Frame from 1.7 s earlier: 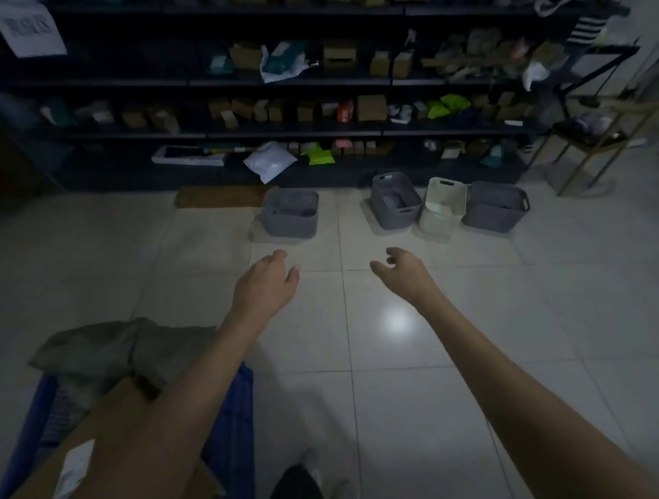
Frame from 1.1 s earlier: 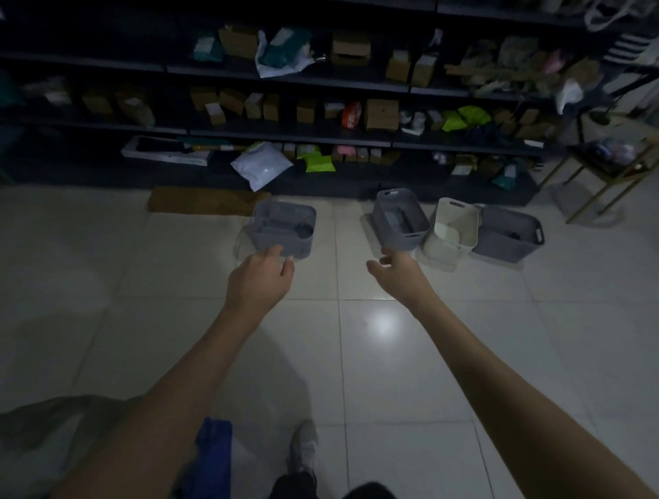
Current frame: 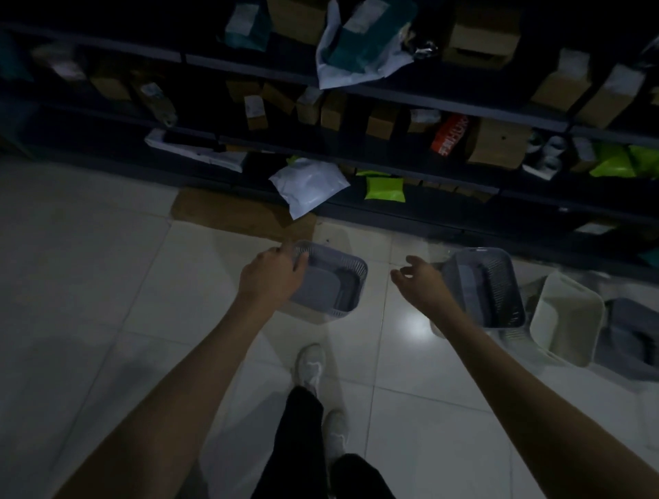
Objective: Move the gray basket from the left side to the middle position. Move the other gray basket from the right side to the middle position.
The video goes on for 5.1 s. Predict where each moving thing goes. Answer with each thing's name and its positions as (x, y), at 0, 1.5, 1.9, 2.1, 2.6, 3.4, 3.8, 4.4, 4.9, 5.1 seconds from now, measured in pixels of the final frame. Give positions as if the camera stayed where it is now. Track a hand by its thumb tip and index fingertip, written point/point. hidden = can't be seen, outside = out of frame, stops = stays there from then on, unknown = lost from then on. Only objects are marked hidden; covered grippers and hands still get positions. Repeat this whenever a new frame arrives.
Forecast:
gray slotted plastic basket: (326, 279) (333, 281) (374, 293) (384, 301) (368, 310) stops
gray slotted plastic basket: (484, 288) (484, 288) (484, 288) (484, 288) (484, 288) (484, 288) (484, 288) (487, 289) (481, 267) (459, 267)
left hand: (304, 254)/(288, 246) (296, 266)/(294, 255) (334, 276)/(333, 263) unknown
right hand: (392, 273)/(409, 260) (363, 287)/(371, 283) (408, 292)/(416, 287) (421, 295)/(428, 291) (446, 295)/(455, 291) (535, 310)/(541, 319) (497, 326)/(500, 334) (515, 325)/(517, 321) (531, 288)/(534, 283) (513, 285)/(514, 275)

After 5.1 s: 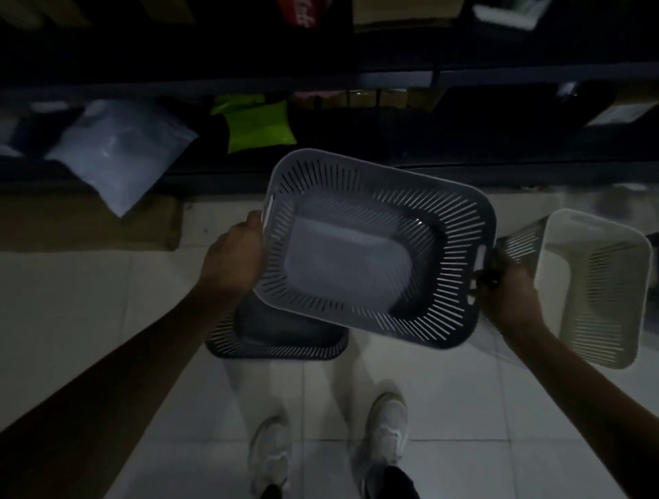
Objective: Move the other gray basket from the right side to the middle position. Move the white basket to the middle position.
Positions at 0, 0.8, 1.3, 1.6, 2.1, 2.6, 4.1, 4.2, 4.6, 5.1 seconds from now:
gray slotted plastic basket: (373, 249) (260, 323) (268, 301) (274, 302) (282, 311) (282, 310) hidden hidden hidden hidden
left hand: (263, 237)/(261, 228) (137, 332)/(139, 317) (153, 313)/(156, 300) (173, 311)/(171, 302) (197, 319)/(194, 308) (206, 313)/(205, 292) (640, 238)/(636, 215) (641, 239)/(644, 219) (608, 222)/(629, 212) (593, 214)/(603, 218)
right hand: (476, 277)/(478, 251) (347, 327)/(350, 305) (356, 302)/(358, 276) (354, 303)/(359, 277) (353, 312)/(351, 286) (347, 336)/(340, 288) outside outside (591, 350)/(587, 365) (591, 362)/(594, 361)

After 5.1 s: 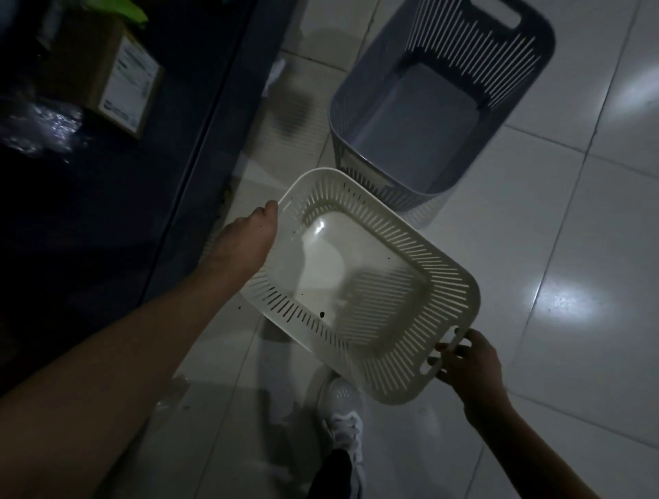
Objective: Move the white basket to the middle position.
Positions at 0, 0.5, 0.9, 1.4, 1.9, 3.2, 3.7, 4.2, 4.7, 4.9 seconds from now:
white slotted plastic basket: (360, 285) (371, 283) (349, 372) outside outside outside outside outside outside outside
left hand: (254, 233)/(268, 217) (206, 328)/(203, 303) outside outside outside outside outside outside outside outside
right hand: (448, 355)/(449, 333) (550, 349)/(523, 326) (632, 482)/(556, 435) outside outside outside outside outside outside outside

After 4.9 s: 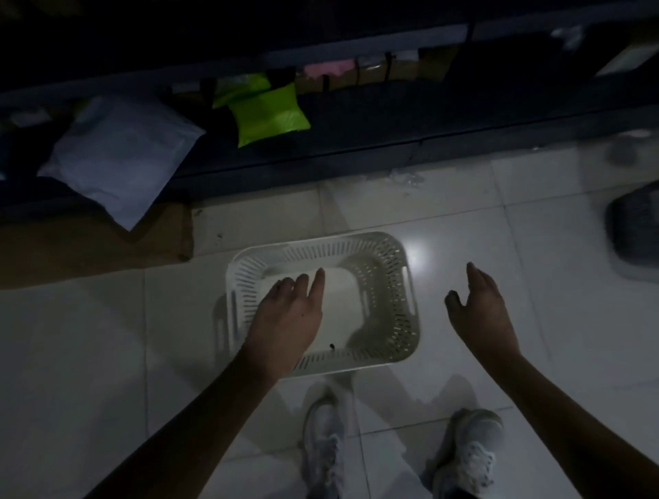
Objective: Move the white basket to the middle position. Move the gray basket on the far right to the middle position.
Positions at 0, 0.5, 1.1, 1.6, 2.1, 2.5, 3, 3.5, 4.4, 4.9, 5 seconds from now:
gray slotted plastic basket: (634, 226) (634, 226) (634, 226) (634, 226) (637, 245) outside outside (570, 212) (353, 286) (334, 300) (336, 299)
left hand: (305, 305)/(312, 276) outside/(618, 207) outside outside outside outside outside (645, 241)/(626, 195) (231, 359)/(194, 328) (139, 364)/(116, 305) (137, 354)/(117, 296)
right hand: (451, 294)/(472, 264) outside outside outside outside outside outside outside (516, 255)/(501, 216) (457, 310)/(460, 263) (454, 314)/(456, 263)

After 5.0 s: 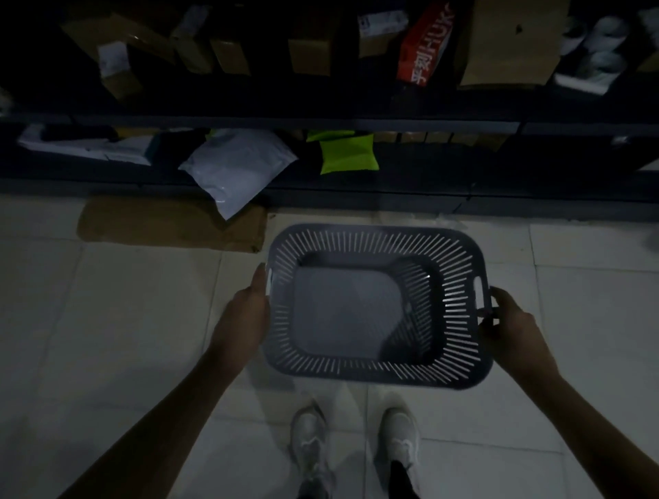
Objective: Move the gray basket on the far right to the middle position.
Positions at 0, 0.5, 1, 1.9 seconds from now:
left hand: (266, 297)/(262, 259) (272, 298)/(266, 257) (285, 297)/(276, 262) (293, 300)/(289, 277)
right hand: (474, 321)/(483, 288) (468, 325)/(480, 283) (451, 322)/(465, 284) (432, 333)/(451, 285)

